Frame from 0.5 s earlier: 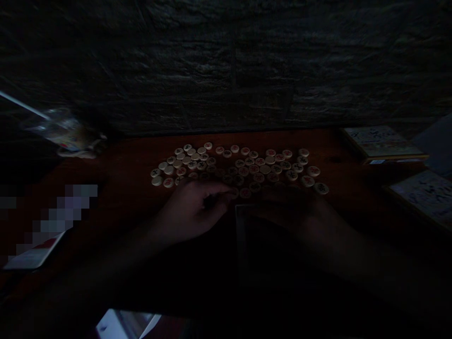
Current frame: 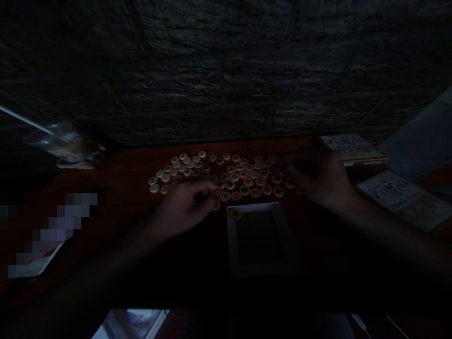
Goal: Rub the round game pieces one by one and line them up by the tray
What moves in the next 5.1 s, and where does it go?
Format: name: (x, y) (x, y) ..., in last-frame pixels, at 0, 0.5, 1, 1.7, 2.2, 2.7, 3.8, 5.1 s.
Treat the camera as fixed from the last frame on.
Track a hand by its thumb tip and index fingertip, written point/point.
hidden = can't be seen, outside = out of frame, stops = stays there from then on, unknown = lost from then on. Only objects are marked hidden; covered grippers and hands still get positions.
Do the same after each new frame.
round wooden Chinese chess piece: hidden hidden hidden hidden hidden hidden (251, 161) (259, 190)
left hand: (217, 194)/(220, 199) (239, 171)/(239, 178) (230, 176)/(227, 181) (210, 154)/(211, 162) (219, 182)/(222, 183) (224, 187)/(224, 186) (258, 167)/(257, 156) (261, 195)/(261, 180)
right hand: (285, 163)/(278, 166) (284, 167)/(278, 170) (288, 165)/(282, 164) (291, 163)/(287, 169) (288, 167)/(287, 177) (287, 168)/(285, 177) (261, 159)/(251, 161) (252, 190)/(256, 189)

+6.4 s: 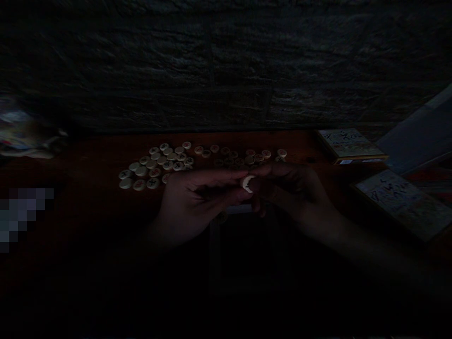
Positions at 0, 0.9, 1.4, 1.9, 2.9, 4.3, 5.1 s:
left hand: (251, 195)/(255, 173) (246, 196)/(257, 172) (244, 191)/(249, 169) (243, 190)/(252, 174) (248, 198)/(258, 182) (255, 205)/(262, 177) (252, 199)/(258, 173)
right hand: (243, 189)/(241, 186) (242, 198)/(240, 184) (240, 199)/(236, 172) (240, 206)/(247, 182) (242, 197)/(250, 190) (239, 201)/(244, 185) (243, 195)/(242, 184)

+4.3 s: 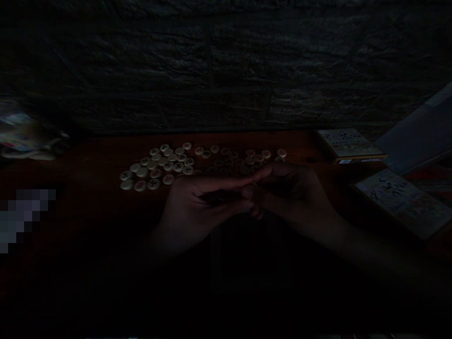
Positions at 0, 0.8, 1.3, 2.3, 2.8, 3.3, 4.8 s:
left hand: (255, 205)/(262, 178) (252, 199)/(258, 174) (253, 201)/(261, 173) (244, 182)/(243, 169) (247, 184)/(247, 170) (248, 189)/(249, 171) (248, 187)/(234, 191)
right hand: (240, 201)/(244, 186) (243, 195)/(242, 185) (242, 200)/(242, 184) (250, 178)/(241, 173) (250, 178)/(245, 173) (247, 186)/(244, 174) (241, 201)/(242, 180)

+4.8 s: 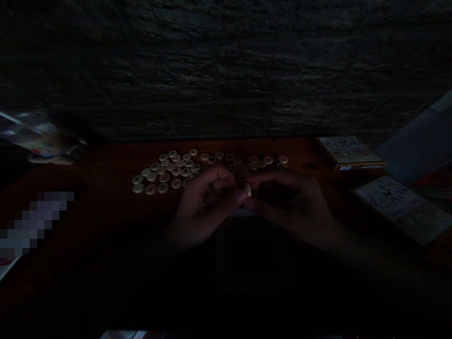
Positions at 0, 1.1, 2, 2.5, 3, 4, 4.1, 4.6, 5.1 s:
left hand: (251, 191)/(237, 195) (253, 195)/(247, 199) (251, 198)/(248, 194) (253, 200)/(249, 191) (252, 201)/(250, 192) (254, 203)/(250, 198) (253, 203)/(253, 195) (255, 195)/(250, 195) (253, 199)/(252, 193)

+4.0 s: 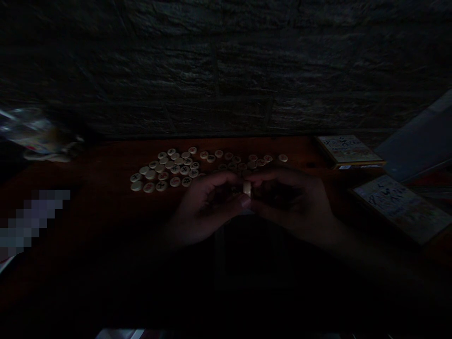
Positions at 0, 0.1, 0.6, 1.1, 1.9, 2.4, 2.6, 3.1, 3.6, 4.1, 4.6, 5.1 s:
round wooden Chinese chess piece: (246, 188) (247, 189) (247, 188) (247, 189) (246, 189) (246, 188) (246, 189) (248, 189) (247, 188) (247, 189) (243, 185) (241, 178)
left hand: (254, 201)/(250, 196) (253, 201)/(252, 194) (255, 194)/(250, 193) (253, 198)/(251, 191) (252, 197)/(251, 193) (253, 193)/(251, 194) (252, 198)/(251, 192) (251, 192)/(251, 197) (251, 197)/(250, 195) (252, 196)/(248, 198) (251, 190)/(249, 187) (245, 184)/(245, 182)
right hand: (247, 204)/(246, 183) (247, 204)/(246, 183) (247, 204)/(246, 181) (248, 203)/(245, 183) (248, 203)/(246, 183) (247, 205)/(245, 181) (246, 204)/(244, 182) (248, 201)/(245, 182) (247, 204)/(247, 184) (250, 203)/(247, 185) (248, 203)/(247, 182) (256, 193)/(253, 178)

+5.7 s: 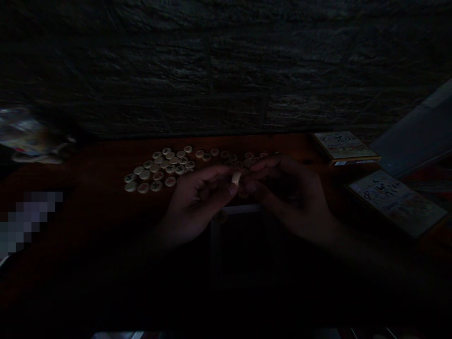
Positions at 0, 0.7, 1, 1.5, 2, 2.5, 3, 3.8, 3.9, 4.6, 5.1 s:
round wooden Chinese chess piece: (236, 178) (239, 183) (242, 182) (244, 189) (240, 185) (244, 185) (244, 187) (243, 190) (244, 190) (243, 186) (242, 183)
left hand: (243, 185)/(245, 176) (247, 194)/(244, 180) (244, 188)/(245, 178) (241, 189)/(248, 181) (245, 195)/(250, 177) (239, 184)/(245, 176) (245, 197)/(254, 181) (240, 188)/(250, 180) (241, 189)/(251, 179) (251, 200)/(259, 180) (239, 186)/(246, 172)
right hand: (244, 192)/(250, 173) (240, 193)/(239, 182) (241, 188)/(239, 178) (240, 190)/(241, 190) (239, 190)/(237, 192) (236, 207)/(238, 189) (238, 194)/(243, 196) (237, 189)/(244, 198) (239, 188)/(242, 194) (237, 196)/(240, 191) (238, 202)/(236, 185)

